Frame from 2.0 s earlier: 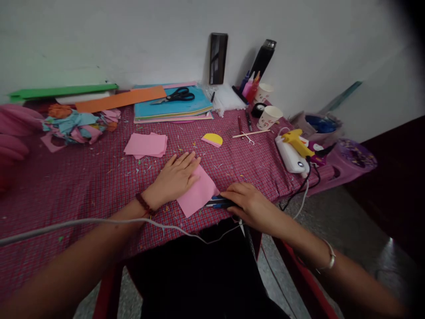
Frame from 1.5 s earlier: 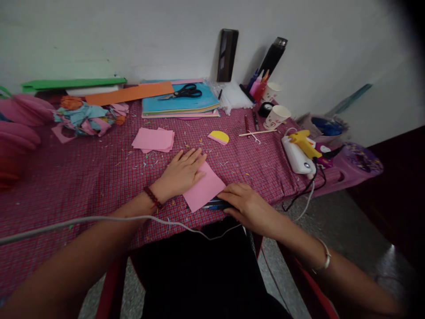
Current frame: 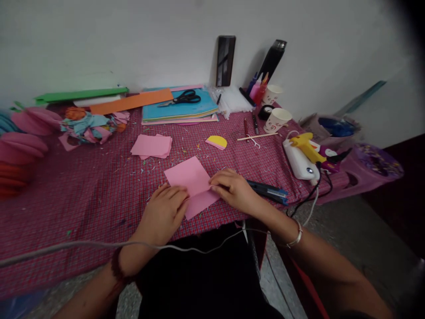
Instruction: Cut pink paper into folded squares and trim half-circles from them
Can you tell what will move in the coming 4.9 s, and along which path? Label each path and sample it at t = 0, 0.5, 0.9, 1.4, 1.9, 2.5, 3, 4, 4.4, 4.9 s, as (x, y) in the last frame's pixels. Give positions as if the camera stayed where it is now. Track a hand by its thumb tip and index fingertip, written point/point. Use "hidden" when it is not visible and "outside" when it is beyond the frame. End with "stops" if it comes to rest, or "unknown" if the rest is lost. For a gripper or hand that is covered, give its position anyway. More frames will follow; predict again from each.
pink paper sheet: (191, 180) (195, 187) (198, 182) (195, 180) (195, 181) (192, 182) (193, 181) (193, 179) (194, 186) (201, 178)
left hand: (188, 204)/(191, 198) (183, 195)/(182, 181) (185, 192)/(193, 193) (179, 196)/(187, 192) (170, 205)/(187, 195) (168, 205)/(186, 196) (174, 198)/(186, 198) (186, 200)/(202, 194) (172, 210)/(187, 207) (199, 182)/(207, 169)

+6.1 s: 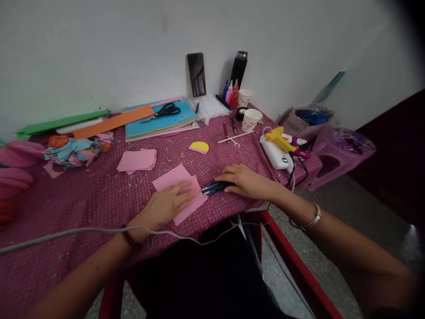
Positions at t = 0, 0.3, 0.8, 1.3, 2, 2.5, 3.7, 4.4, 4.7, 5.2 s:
blue and black utility knife: (222, 186) (225, 191) (224, 196) (223, 195) (215, 203) (207, 206) (237, 179) stops
pink paper sheet: (188, 190) (190, 194) (190, 197) (188, 200) (189, 201) (190, 199) (192, 187) (158, 159) (143, 146) (143, 158)
pink paper sheet: (178, 190) (178, 190) (178, 190) (178, 190) (178, 190) (178, 190) (178, 190) (179, 185) (176, 180) (174, 172)
left hand: (187, 201)/(196, 193) (196, 213)/(202, 194) (195, 212)/(200, 190) (186, 190)/(195, 180) (186, 190)/(195, 178) (186, 190)/(195, 178) (173, 197)/(182, 190) (153, 184)/(162, 171) (131, 162)/(135, 148) (189, 194)/(185, 176)
right hand: (225, 190)/(215, 182) (227, 195)/(218, 188) (228, 199)/(218, 192) (225, 199)/(216, 192) (216, 207)/(209, 198) (209, 210)/(202, 201) (224, 193)/(216, 185) (204, 196)/(195, 188) (199, 196)/(195, 195) (194, 186)/(193, 189)

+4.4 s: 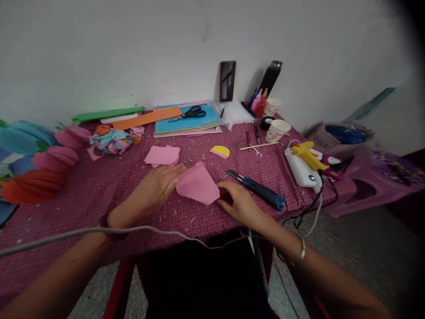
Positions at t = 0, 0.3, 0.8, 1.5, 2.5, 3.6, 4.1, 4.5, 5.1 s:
pink paper sheet: (181, 156) (170, 143) (168, 154) stops
pink paper sheet: (199, 184) (196, 179) (194, 171) (191, 205) (181, 186) (185, 185) (186, 186) stops
left hand: (178, 179)/(186, 169) (161, 156)/(165, 143) (208, 195)/(206, 177) (185, 227)/(189, 213) (173, 221)/(182, 212) (175, 213)/(181, 207) stops
right hand: (221, 200)/(214, 190) (217, 198)/(213, 197) (214, 188)/(213, 190) (210, 217)/(207, 219) (207, 204)/(200, 205) (206, 205)/(204, 212) (207, 207)/(206, 214) (206, 204)/(205, 211) (205, 201)/(204, 210)

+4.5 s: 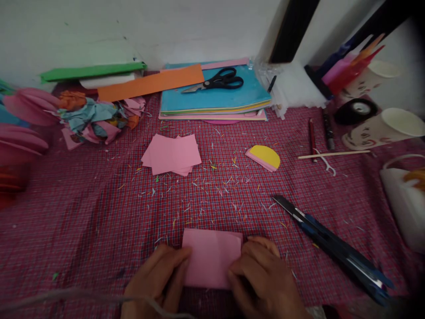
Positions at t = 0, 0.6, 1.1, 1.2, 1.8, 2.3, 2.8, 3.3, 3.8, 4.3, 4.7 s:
pink paper sheet: (211, 258) (210, 257) (212, 256) (210, 256) (216, 252) (220, 255) (222, 264) (220, 261) (217, 261) (218, 260) (210, 255)
left hand: (181, 263)/(192, 253) (180, 261)/(189, 251) (185, 257)/(191, 251) (188, 256)/(191, 254) (207, 248)/(192, 249) (215, 255)/(228, 243) (221, 272)/(228, 274) (213, 278)/(227, 270) (212, 247)/(221, 247) (203, 258)/(216, 264) (200, 229)/(208, 230)
right hand: (237, 263)/(235, 280) (236, 258)/(233, 276) (235, 261)/(233, 280) (235, 262)/(233, 280) (234, 260)/(231, 271) (234, 255)/(228, 257) (239, 250)/(229, 244) (236, 275)/(228, 273) (229, 294)/(218, 288) (241, 277)/(226, 275) (240, 273)/(225, 264)

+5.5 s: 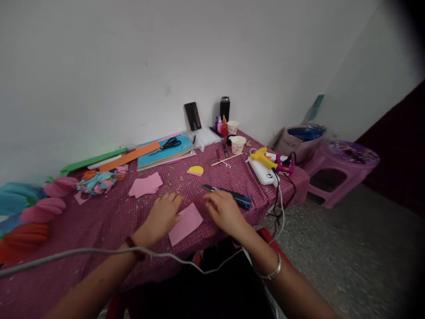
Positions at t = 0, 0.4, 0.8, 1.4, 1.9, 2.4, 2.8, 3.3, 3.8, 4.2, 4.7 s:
blue and black utility knife: (231, 196) (226, 194) (225, 210) (219, 209) (221, 213) (219, 218) (217, 219) (213, 225) (212, 230) (206, 234) (216, 222)
left hand: (179, 214)/(184, 208) (182, 218)/(189, 215) (186, 218)/(192, 212) (188, 218)/(197, 211) (188, 219)/(198, 212) (191, 220)/(200, 212) (186, 216)/(196, 208) (188, 213)/(189, 220) stops
right hand: (209, 203)/(204, 199) (228, 201)/(226, 193) (235, 213)/(225, 204) (226, 212)/(216, 205) (228, 215)/(217, 210) (225, 221)/(213, 215) (223, 224)/(212, 219) (221, 226)/(208, 220) (217, 235)/(205, 227) (213, 238)/(199, 230) (223, 225)/(212, 217)

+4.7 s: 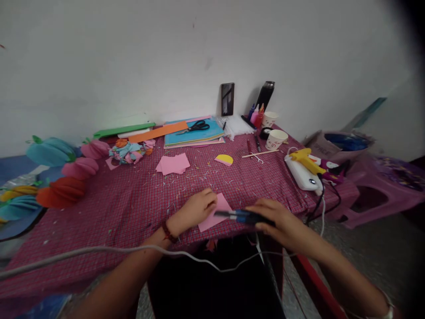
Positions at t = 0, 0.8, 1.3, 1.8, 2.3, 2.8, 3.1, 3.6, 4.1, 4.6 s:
blue and black utility knife: (247, 217) (266, 202) stops
pink paper sheet: (214, 212) (214, 211) (207, 201) (161, 154) (175, 169) (175, 168) hidden hidden hidden hidden
stack of small pink paper rectangles: (173, 164) (173, 164) (173, 164) (173, 164) (173, 167) (172, 169) (175, 168) (188, 171) (187, 168) (188, 174)
left hand: (214, 203)/(214, 209) (205, 214)/(208, 186) (201, 197)/(198, 199) (163, 149)/(162, 148) (175, 173)/(178, 155) (171, 170)/(171, 165) (172, 169)/(173, 170) (183, 175)/(174, 149) (182, 171)/(181, 168) (186, 177)/(186, 166)
right hand: (256, 223)/(244, 211) (248, 212)/(239, 201) (241, 210)/(233, 197) (189, 180)/(182, 173) (194, 178)/(187, 175) (192, 185)/(186, 179) (193, 177)/(192, 165) (192, 176)/(194, 158) (198, 173)/(192, 157) (199, 178)/(195, 159)

